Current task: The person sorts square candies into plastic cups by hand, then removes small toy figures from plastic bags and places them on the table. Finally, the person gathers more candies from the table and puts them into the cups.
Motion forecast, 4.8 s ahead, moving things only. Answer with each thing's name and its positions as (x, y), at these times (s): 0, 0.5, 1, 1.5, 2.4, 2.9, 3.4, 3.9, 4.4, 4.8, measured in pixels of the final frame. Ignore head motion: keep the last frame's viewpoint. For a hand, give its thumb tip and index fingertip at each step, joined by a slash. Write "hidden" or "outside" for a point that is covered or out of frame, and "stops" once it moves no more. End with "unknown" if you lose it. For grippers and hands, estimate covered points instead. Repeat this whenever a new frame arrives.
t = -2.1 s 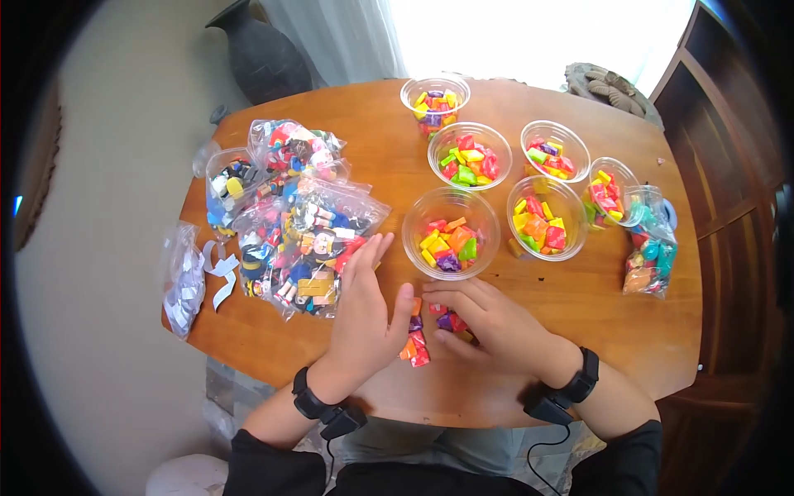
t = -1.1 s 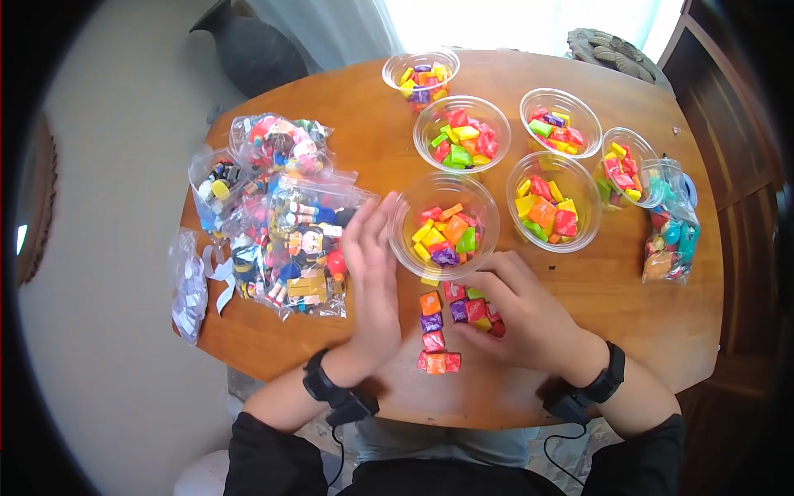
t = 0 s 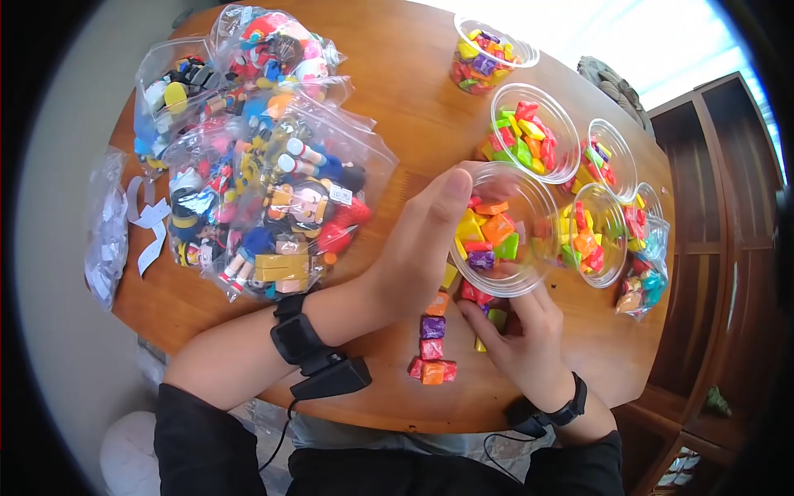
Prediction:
clear plastic cup of candies: (499, 231) (498, 232) (506, 244) (506, 245) (505, 245) (506, 244) (506, 244) (507, 245) (496, 235) (499, 238)
small bunch of red candies: (475, 294) (510, 339) (556, 285) (498, 249) (498, 252) (499, 252) (500, 253) (500, 255) (496, 241) (500, 244)
orange square candy: (437, 304) (437, 304) hidden hidden (499, 350) (530, 245) (531, 247) (533, 249) (523, 219) (528, 223)
purple square candy: (472, 320) (472, 320) (472, 320) (472, 320) (472, 320) (472, 320) (470, 335) (541, 276) (543, 291) (544, 299)
left hand: (447, 162)/(507, 181) (448, 161)/(507, 186) (467, 176)/(519, 201) (466, 173)/(515, 201) stops
right hand: (463, 308)/(483, 274) (486, 352)/(523, 331) (509, 308)/(566, 280) (513, 376)/(551, 342) (486, 380)/(478, 370) (476, 362)/(481, 337) (467, 343)/(466, 317) (529, 316)/(556, 323) (549, 292)/(550, 274) (539, 310)/(547, 282)

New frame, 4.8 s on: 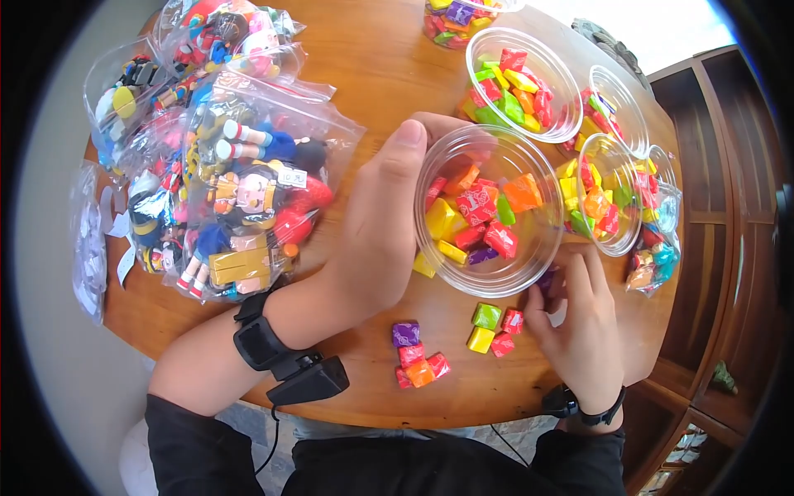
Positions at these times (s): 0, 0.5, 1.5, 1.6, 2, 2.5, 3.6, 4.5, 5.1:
clear plastic cup of candies: (488, 212) (500, 217) (519, 244) stops
small bunch of red candies: (488, 221) (494, 229) (513, 241) (513, 241) (513, 241) hidden (518, 240) (511, 238) (511, 237)
orange square candy: (522, 193) (534, 211) (552, 256) stops
purple square candy: (547, 280) (586, 317) (532, 289) (532, 289) (534, 289) (531, 287) stops
green square candy: (486, 316) (486, 316) hidden hidden hidden (510, 224) (500, 208) stops
yellow square candy: (480, 340) (480, 340) (485, 331) (487, 330) (499, 321) (518, 306) (545, 238) (529, 219) (528, 219)
pair of red square candies: (507, 332) (507, 332) (507, 332) (507, 332) (507, 332) (507, 332) (507, 332) (513, 348) (526, 338)
left hand: (407, 116)/(479, 136) (440, 140)/(501, 158) (536, 276)/(527, 173) (536, 282)/(527, 173) (533, 298)/(525, 169) (530, 258)/(525, 167) (531, 256)/(527, 169) (529, 259)/(530, 173) (526, 261)/(528, 170)
right hand: (542, 292)/(550, 260) (545, 315)/(586, 318) (492, 344)/(495, 313) (499, 336)/(498, 309) (513, 346)/(495, 323) (556, 333)/(586, 325) (553, 302)/(564, 287) (514, 362)/(519, 344) (533, 358)/(541, 324)

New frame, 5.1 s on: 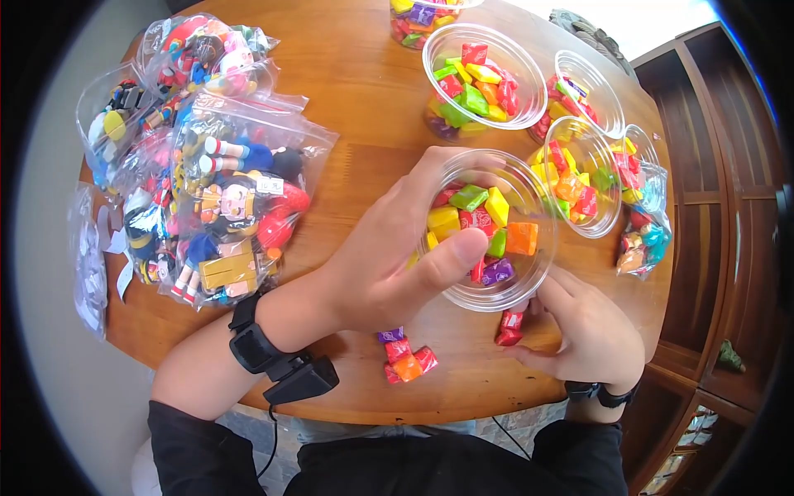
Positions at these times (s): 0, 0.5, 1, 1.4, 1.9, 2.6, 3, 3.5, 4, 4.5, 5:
clear plastic cup of candies: (486, 231) (487, 230) (485, 230) (486, 230) (485, 230) (484, 230) (487, 231) (492, 236) (488, 233) (467, 185) (473, 197)
green square candy: (468, 197) (469, 197) (468, 197) (468, 197) (471, 193) (470, 192) (473, 192) (491, 195) (497, 199) hidden hidden
yellow square candy: (496, 206) (497, 206) (497, 206) (496, 206) (497, 206) (497, 208) (498, 207) (506, 207) (516, 214) hidden hidden
pair of red square candies: (510, 327) (512, 330) (502, 343) (545, 275) (509, 240) (506, 247) (508, 248) hidden hidden hidden hidden
left hand: (489, 245)/(491, 159) (492, 243)/(491, 158) (490, 242)/(492, 158) (489, 235)/(494, 159) (484, 232)/(493, 160) (467, 229)/(490, 161) (470, 226)/(493, 161) (471, 223)/(482, 163) (468, 216)/(487, 156) (402, 196)/(442, 153) (417, 208)/(448, 147)
right hand: (521, 347)/(525, 311) (522, 347)/(523, 315) (507, 354)/(510, 332) (528, 292)/(556, 279) (533, 286)/(554, 264) (490, 337)/(513, 291) (403, 389)/(370, 356) (411, 370)/(420, 351) (412, 363)/(433, 353) (438, 390)/(507, 359) (452, 301)/(484, 259)

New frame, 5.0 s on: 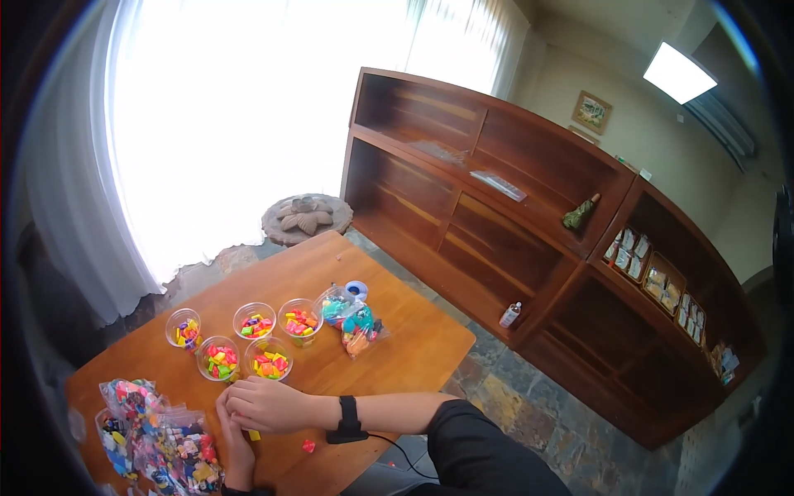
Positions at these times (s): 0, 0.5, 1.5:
right hand: (238, 424)/(239, 411) (258, 433)/(244, 415) (280, 462)/(265, 455)

